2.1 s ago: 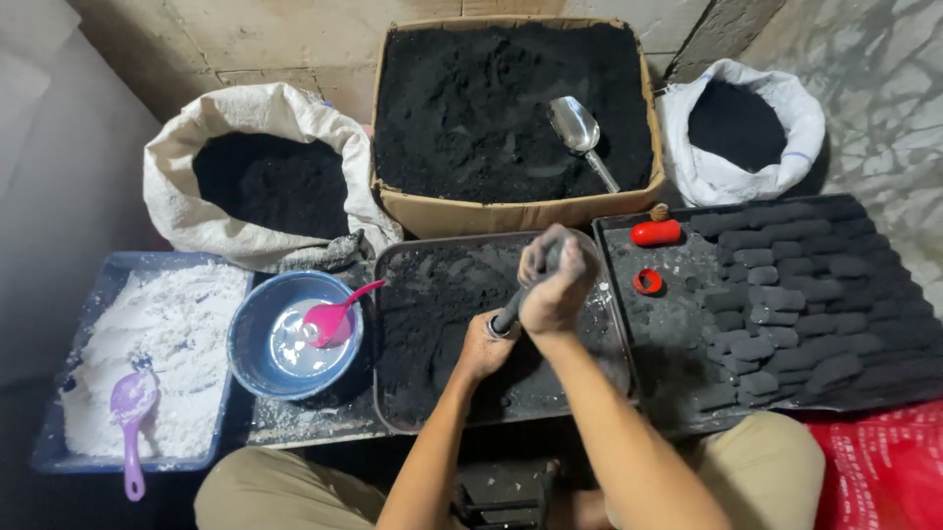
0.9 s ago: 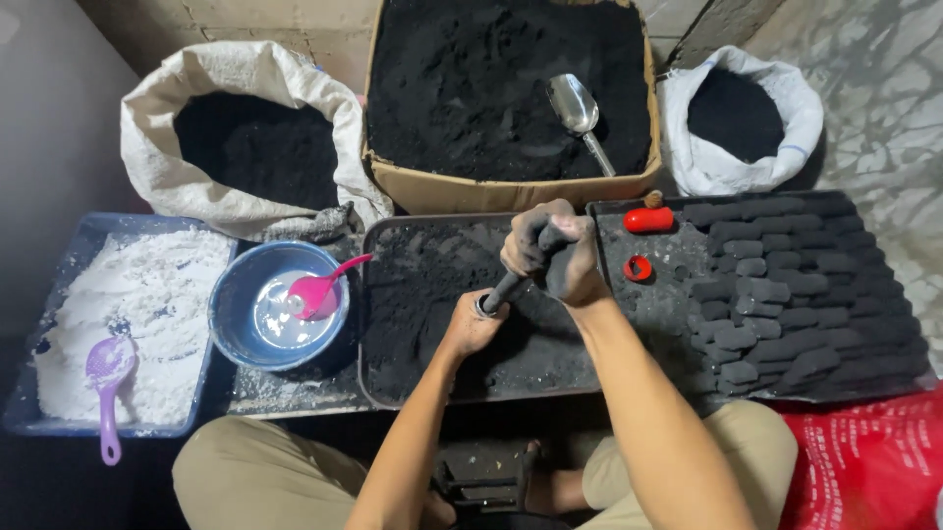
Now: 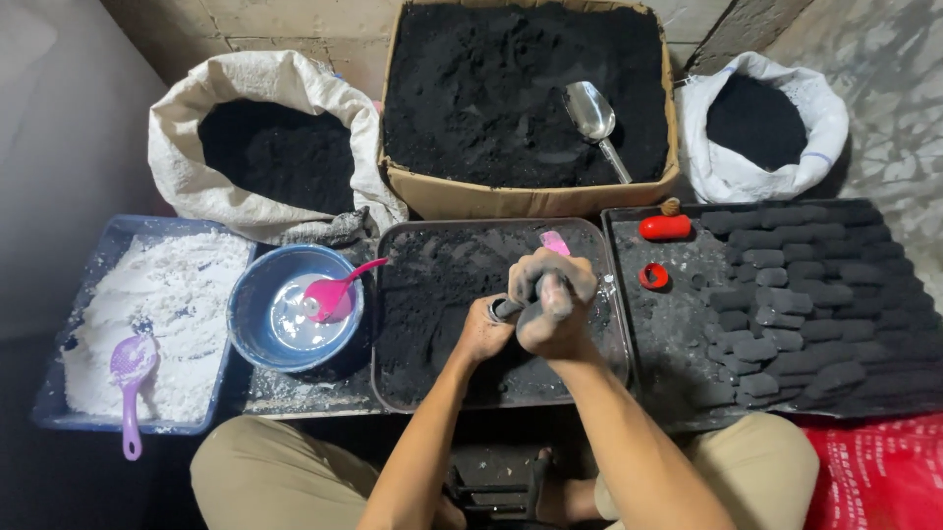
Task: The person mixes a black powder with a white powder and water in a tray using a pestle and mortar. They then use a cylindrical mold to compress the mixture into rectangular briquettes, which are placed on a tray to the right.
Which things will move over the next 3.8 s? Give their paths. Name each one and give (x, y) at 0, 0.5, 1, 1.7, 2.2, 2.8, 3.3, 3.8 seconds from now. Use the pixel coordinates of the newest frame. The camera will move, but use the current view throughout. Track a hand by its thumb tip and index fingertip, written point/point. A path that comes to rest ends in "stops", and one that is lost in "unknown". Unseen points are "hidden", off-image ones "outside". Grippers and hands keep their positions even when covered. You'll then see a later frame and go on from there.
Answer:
dark gray tamping rod: (530, 294) (513, 268) (519, 265) (529, 271) (519, 271) (523, 267) (526, 268) (527, 276)
right hand: (543, 273)/(523, 292) (529, 216)/(526, 261) (559, 197)/(535, 242) (578, 210)/(548, 247) (545, 225)/(536, 271) (573, 201)/(544, 239) (567, 208)/(557, 253) (579, 231)/(543, 263)

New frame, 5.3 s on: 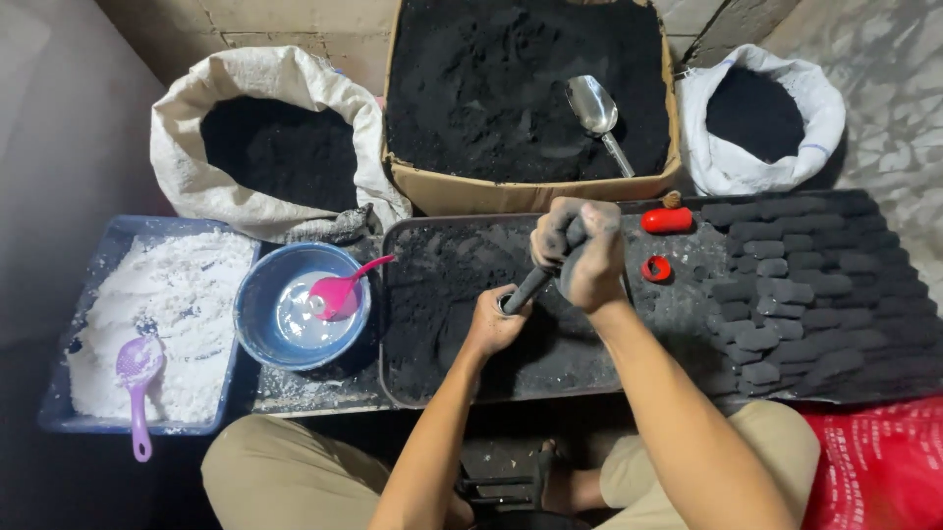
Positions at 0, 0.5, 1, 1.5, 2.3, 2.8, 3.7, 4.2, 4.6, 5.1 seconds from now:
right hand: (585, 200)/(561, 251) (589, 233)/(557, 264) (611, 206)/(573, 238) (589, 249)/(557, 274) (579, 243)/(537, 286) (614, 230)/(568, 278) (527, 229)/(546, 273) (550, 197)/(542, 251) (513, 250)/(515, 290) (507, 257)/(522, 300)

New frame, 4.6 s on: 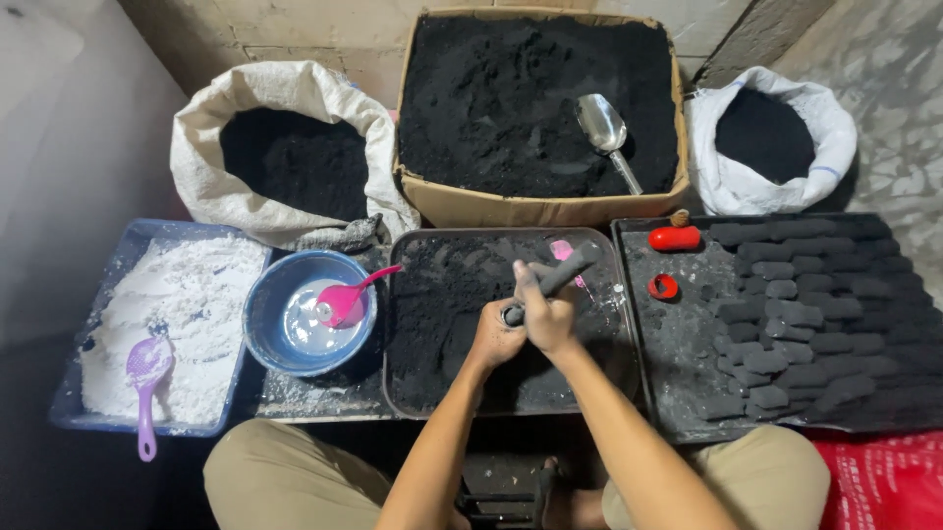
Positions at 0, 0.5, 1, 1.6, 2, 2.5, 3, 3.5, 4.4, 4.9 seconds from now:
dark gray tamping rod: (548, 286) (554, 288) (554, 285) (549, 271) (563, 265) (551, 275) (553, 277) (560, 308) (552, 259) (537, 250)
right hand: (517, 264)/(518, 303) (511, 271)/(524, 314) (532, 258)/(517, 306) (513, 255)/(514, 298) (518, 254)/(529, 295) (510, 265)/(519, 304) (526, 255)/(516, 297) (524, 279)/(518, 319) (511, 249)/(520, 289) (496, 252)/(512, 289)

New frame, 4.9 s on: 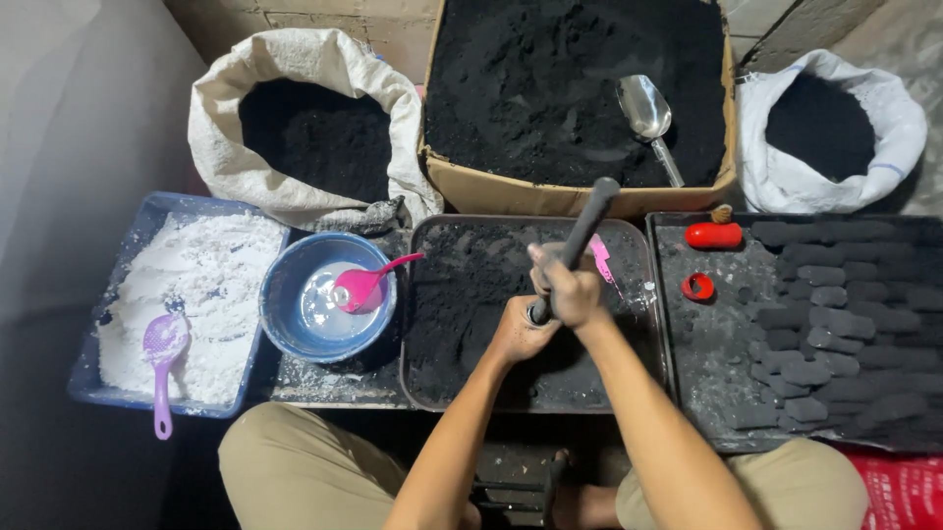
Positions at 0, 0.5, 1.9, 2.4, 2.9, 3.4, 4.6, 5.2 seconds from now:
dark gray tamping rod: (575, 247) (590, 260) (583, 259) (599, 261) (606, 268) (536, 275) (603, 254) (587, 294)
right hand: (530, 247)/(544, 287) (549, 249)/(560, 288) (545, 248)/(545, 291) (567, 243)/(556, 285) (577, 246)/(564, 291) (500, 272)/(530, 309) (562, 236)/(567, 279) (563, 266)/(548, 310)

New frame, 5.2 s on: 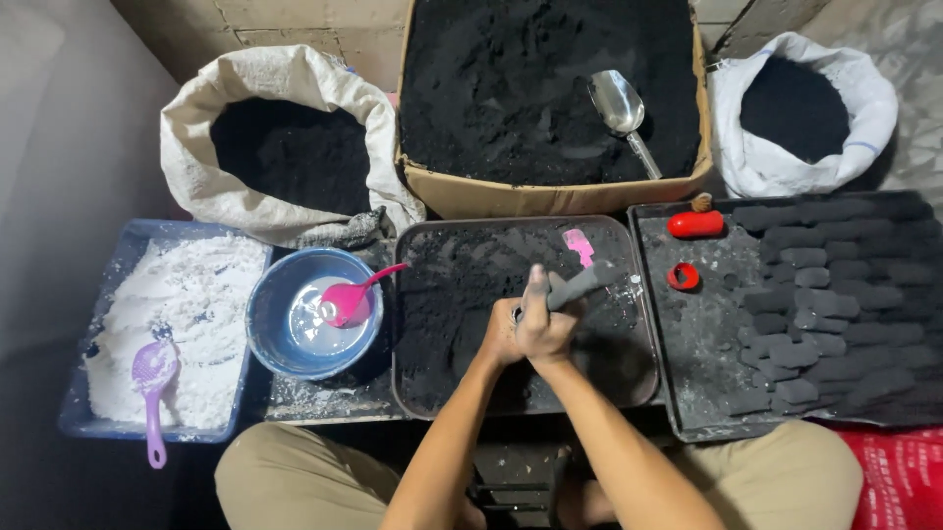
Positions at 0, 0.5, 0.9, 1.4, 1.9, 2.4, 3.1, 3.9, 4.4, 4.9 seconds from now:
dark gray tamping rod: (564, 294) (580, 293) (569, 282) (580, 285) (572, 282) (560, 285) (578, 258) (556, 278) (586, 271) (559, 297)
right hand: (539, 268)/(528, 312) (553, 264)/(538, 307) (547, 258)/(531, 301) (555, 258)/(537, 300) (518, 282)/(542, 316) (526, 265)/(529, 309) (541, 234)/(548, 264) (523, 258)/(523, 304) (554, 247)/(547, 290) (515, 275)/(531, 320)

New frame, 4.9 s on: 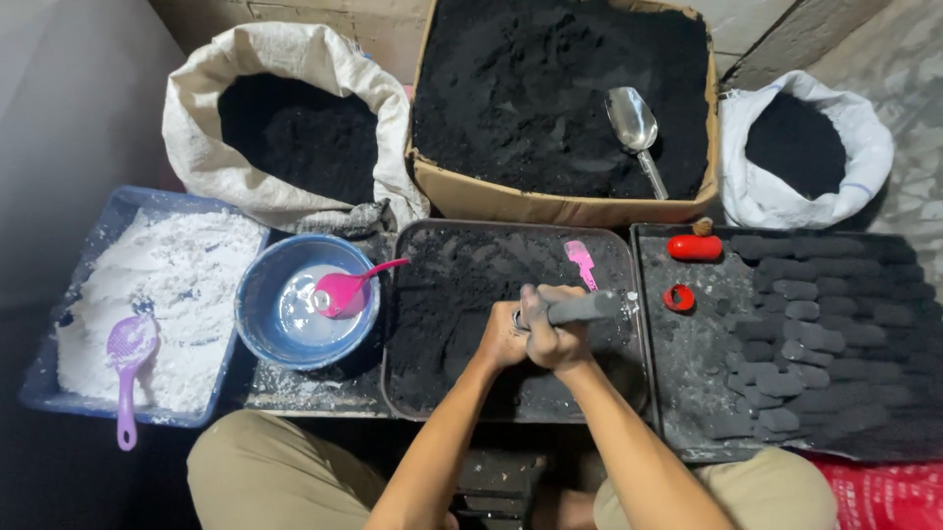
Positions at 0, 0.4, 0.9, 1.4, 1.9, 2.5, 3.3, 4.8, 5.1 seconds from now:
dark gray tamping rod: (567, 311) (560, 293) (572, 279) (576, 278) (587, 280) (587, 266) (594, 297) (542, 305) (569, 314)
right hand: (525, 284)/(536, 332) (529, 270)/(525, 314) (528, 268)/(540, 308) (538, 261)/(538, 304) (544, 263)/(547, 305) (536, 261)/(555, 304) (562, 266)/(555, 311) (505, 294)/(525, 334) (543, 288)/(538, 328)

